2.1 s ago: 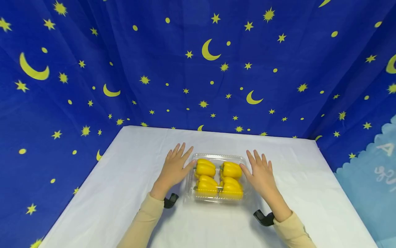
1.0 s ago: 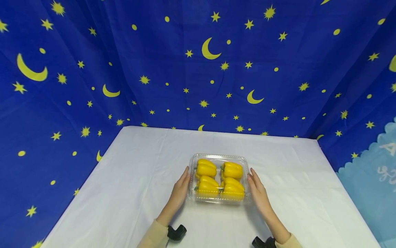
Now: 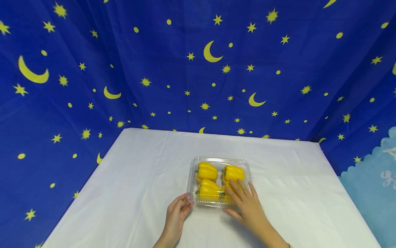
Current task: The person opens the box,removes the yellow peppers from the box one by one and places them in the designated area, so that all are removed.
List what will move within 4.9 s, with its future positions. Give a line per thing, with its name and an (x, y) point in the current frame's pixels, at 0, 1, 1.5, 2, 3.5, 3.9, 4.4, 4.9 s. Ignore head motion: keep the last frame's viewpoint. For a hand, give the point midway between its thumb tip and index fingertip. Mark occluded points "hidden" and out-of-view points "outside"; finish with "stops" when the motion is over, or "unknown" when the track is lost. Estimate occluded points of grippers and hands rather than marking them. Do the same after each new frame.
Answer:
clear plastic clamshell box: (220, 182) (220, 181) (220, 181) (220, 180) (223, 169) stops
left hand: (187, 198) (189, 198) (189, 198) (188, 198) (191, 192) (192, 189) stops
right hand: (223, 198) (222, 196) (220, 193) (218, 188) (245, 119) (247, 127) (244, 140) (243, 145)

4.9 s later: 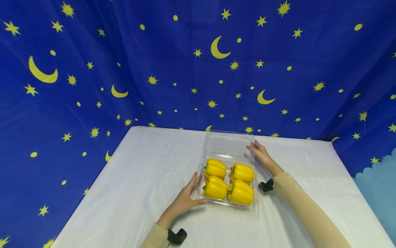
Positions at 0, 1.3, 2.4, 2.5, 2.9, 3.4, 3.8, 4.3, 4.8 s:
yellow bell pepper: (243, 173) (241, 171) (238, 171) (238, 171) (238, 170) (242, 164) (248, 160) (257, 155) (268, 155)
right hand: (251, 144) (240, 168) (233, 170) (233, 169) (232, 168) (238, 162) (244, 157) (254, 153) (265, 152)

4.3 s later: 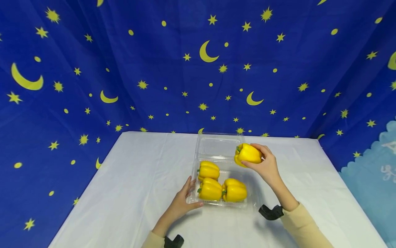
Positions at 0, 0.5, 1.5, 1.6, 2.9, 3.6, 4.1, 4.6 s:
yellow bell pepper: (248, 155) (259, 155) (271, 163) (271, 164) (266, 172) stops
right hand: (245, 153) (256, 151) (270, 159) (270, 161) (265, 170) (269, 165) (244, 174) (231, 182)

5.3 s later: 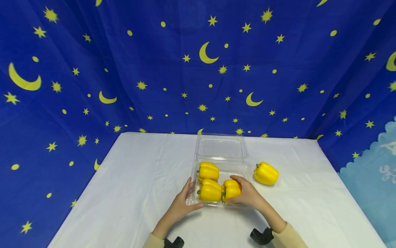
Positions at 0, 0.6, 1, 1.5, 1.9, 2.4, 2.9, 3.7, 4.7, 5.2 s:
yellow bell pepper: (233, 191) (232, 191) (233, 187) (236, 178) (242, 171) (256, 167) (269, 164) (289, 166) (294, 175) (294, 175)
right hand: (227, 189) (226, 190) (227, 186) (230, 176) (238, 168) (253, 163) (266, 160) (287, 161) (293, 171) (293, 171)

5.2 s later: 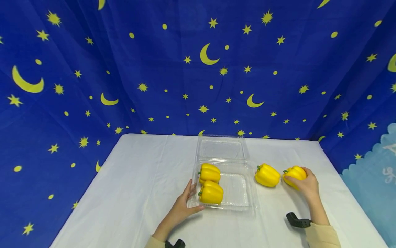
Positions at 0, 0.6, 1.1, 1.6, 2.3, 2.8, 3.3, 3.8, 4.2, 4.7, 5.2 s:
yellow bell pepper: (212, 192) (212, 192) (212, 192) (212, 192) (211, 192) (211, 191) (211, 192) (212, 190) (212, 189) (215, 184) (227, 173)
right hand: (294, 172) (295, 168) (264, 167) (222, 177) (208, 190) (207, 192) (206, 192) (207, 190) (207, 189) (211, 184) (225, 173)

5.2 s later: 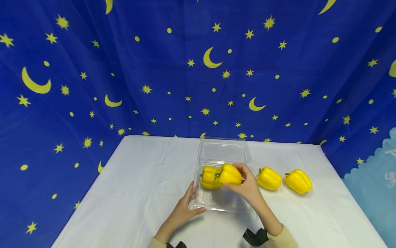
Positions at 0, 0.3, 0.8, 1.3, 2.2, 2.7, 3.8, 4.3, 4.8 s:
yellow bell pepper: (229, 176) (240, 170) (260, 173) (272, 184) (275, 199) stops
right hand: (227, 175) (239, 169) (260, 171) (272, 182) (274, 197) (273, 200) (264, 182) (228, 176) (214, 176)

